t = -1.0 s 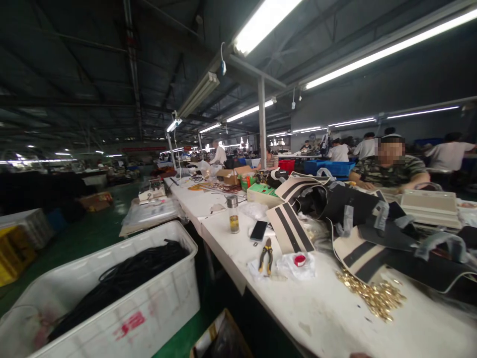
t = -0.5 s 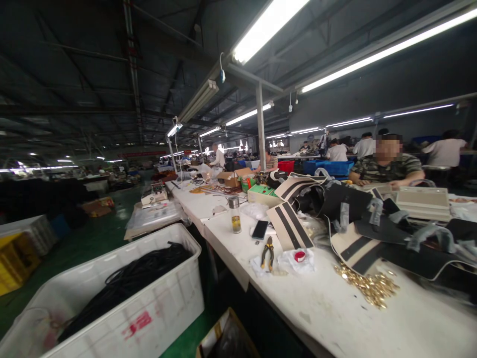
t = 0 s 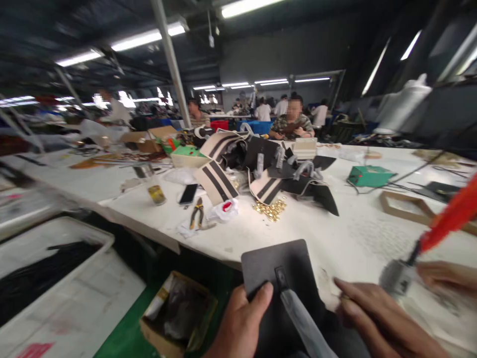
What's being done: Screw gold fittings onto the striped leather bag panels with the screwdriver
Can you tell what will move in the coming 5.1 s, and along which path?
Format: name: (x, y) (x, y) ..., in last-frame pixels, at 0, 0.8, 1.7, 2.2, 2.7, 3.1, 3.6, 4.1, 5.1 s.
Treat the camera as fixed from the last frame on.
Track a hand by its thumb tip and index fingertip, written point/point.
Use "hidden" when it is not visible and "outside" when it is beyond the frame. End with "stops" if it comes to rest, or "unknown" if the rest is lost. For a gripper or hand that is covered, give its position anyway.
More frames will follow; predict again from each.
striped beige and black leather bag panel: (287, 303) (300, 286) (297, 287) (295, 298) (305, 326) (302, 337) (304, 313) (296, 303) (298, 304)
small gold fitting: hidden (307, 276) (308, 278) (301, 283) (303, 306) (303, 335) hidden hidden hidden
left hand: (271, 286)/(275, 284) (296, 282)/(304, 286) (296, 298)/(308, 273) unknown
right hand: (342, 305)/(335, 282) (308, 278)/(310, 283) (308, 280)/(309, 280) (320, 322)/(304, 282) (323, 351)/(308, 307) outside/(304, 331) (306, 296)/(297, 306) (303, 266)/(304, 277) (302, 267)/(297, 265)

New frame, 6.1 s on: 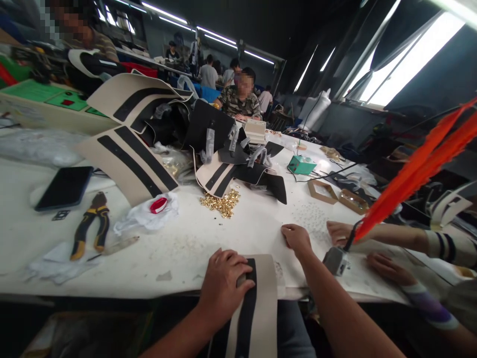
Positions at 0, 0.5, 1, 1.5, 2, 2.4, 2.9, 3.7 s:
striped beige and black leather bag panel: (250, 310) (247, 331) (251, 333) (249, 330) (250, 329) (251, 331) (253, 329) (250, 325)
grey electric screwdriver: (334, 264) (334, 264) (334, 264) (334, 264) (334, 264) (334, 264) (334, 264) (304, 240)
right hand: (280, 225)/(284, 223) (284, 231)/(281, 233) (263, 273)/(260, 274) (257, 277)/(253, 281) (256, 276)/(258, 281) (258, 272)/(257, 276) (322, 288)/(333, 289) (273, 247)/(279, 255)

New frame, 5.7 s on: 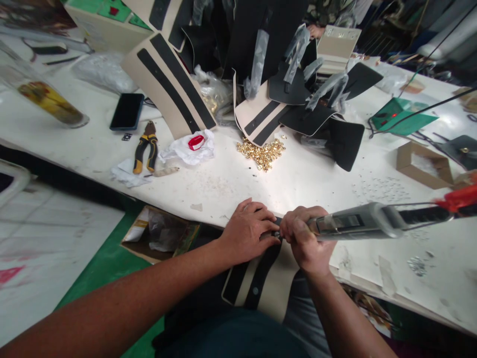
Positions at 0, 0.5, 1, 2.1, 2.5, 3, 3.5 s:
striped beige and black leather bag panel: (261, 272) (261, 282) (262, 285) (272, 293) (255, 311) (280, 303) (274, 292)
grey electric screwdriver: hidden (341, 230) (340, 223) (394, 282) stops
small gold fitting: hidden hidden hidden hidden (283, 263) (299, 264) (297, 264)
left hand: (281, 241)/(279, 233) (280, 242)/(278, 234) (279, 243)/(278, 233) (282, 273)/(277, 244) (265, 273)/(268, 250) (277, 275)/(281, 251) (273, 255)/(281, 247)

